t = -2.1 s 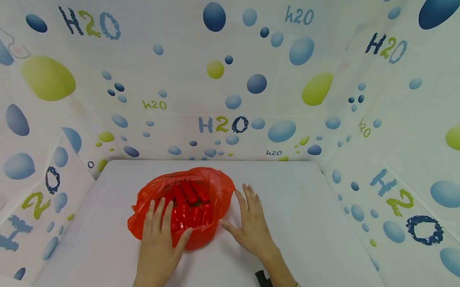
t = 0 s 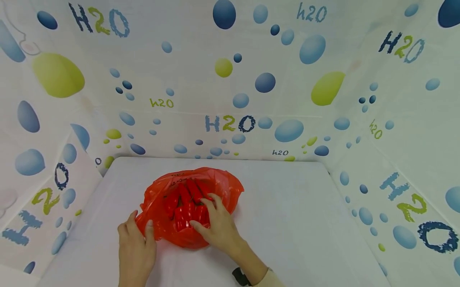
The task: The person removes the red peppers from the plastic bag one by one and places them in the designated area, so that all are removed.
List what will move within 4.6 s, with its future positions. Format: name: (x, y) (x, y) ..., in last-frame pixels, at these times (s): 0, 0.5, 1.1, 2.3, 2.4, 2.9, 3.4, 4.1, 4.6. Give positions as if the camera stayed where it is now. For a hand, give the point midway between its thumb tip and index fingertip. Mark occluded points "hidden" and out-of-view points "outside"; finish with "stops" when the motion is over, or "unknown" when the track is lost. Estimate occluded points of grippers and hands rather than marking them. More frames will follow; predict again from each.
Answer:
red chili pepper: (193, 214) (193, 214) (190, 216) (193, 217) (193, 215) (195, 209) (201, 204) (214, 195) (225, 188)
left hand: (135, 217) (139, 223) (142, 225) (145, 227) stops
right hand: (190, 211) (190, 214) (184, 221) (190, 226) (191, 225) (192, 216) (197, 210) (209, 200) (220, 193)

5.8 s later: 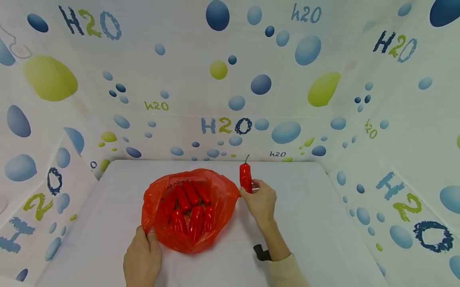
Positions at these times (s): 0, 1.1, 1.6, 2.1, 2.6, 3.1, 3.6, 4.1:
right hand: (241, 184) (246, 186) (246, 188) (249, 191) (250, 183) (244, 174) (227, 180) (203, 203)

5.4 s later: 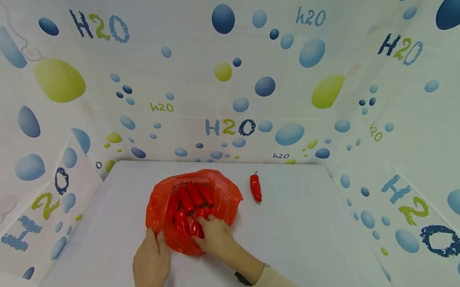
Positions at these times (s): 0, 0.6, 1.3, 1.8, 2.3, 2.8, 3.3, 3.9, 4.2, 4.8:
red chili pepper: (198, 225) (197, 222) (202, 216) (208, 200) (218, 186) (231, 176) (246, 173) (259, 177) (262, 178) (264, 183)
right hand: (189, 230) (189, 232) (192, 221) (203, 206) (215, 192) (228, 183) (243, 178) (256, 180) (259, 181) (261, 185)

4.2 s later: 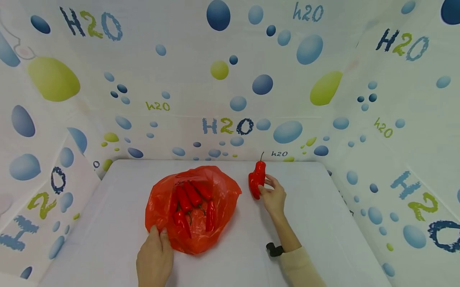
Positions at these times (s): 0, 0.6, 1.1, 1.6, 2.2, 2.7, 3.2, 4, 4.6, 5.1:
red chili pepper: (259, 177) (261, 182) (262, 184) (262, 187) stops
right hand: (257, 180) (259, 184) (260, 186) (261, 187) (261, 187) (261, 188) (257, 182) (234, 186) (202, 207) (187, 224)

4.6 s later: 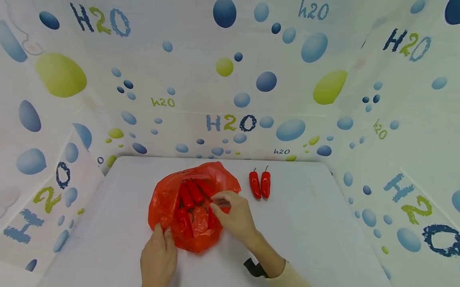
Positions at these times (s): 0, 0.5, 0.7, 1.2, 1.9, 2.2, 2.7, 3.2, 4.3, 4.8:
red chili pepper: (184, 222) (184, 222) (184, 222) (184, 222) (184, 223) (185, 222) (186, 221) (192, 215) (208, 197) (225, 188)
right hand: (206, 202) (190, 219) (188, 221) (186, 225) (184, 232) (184, 234) (184, 232) (190, 219) (206, 202) (222, 192)

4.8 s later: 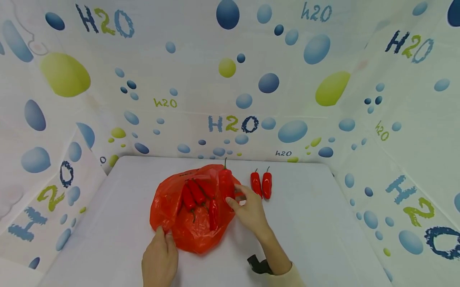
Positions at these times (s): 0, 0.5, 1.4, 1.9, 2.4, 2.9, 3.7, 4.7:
red chili pepper: (226, 188) (243, 182) (265, 180) (273, 183) (274, 185) stops
right hand: (224, 193) (240, 185) (262, 183) (269, 186) (271, 187) (271, 187) (271, 188) (268, 178)

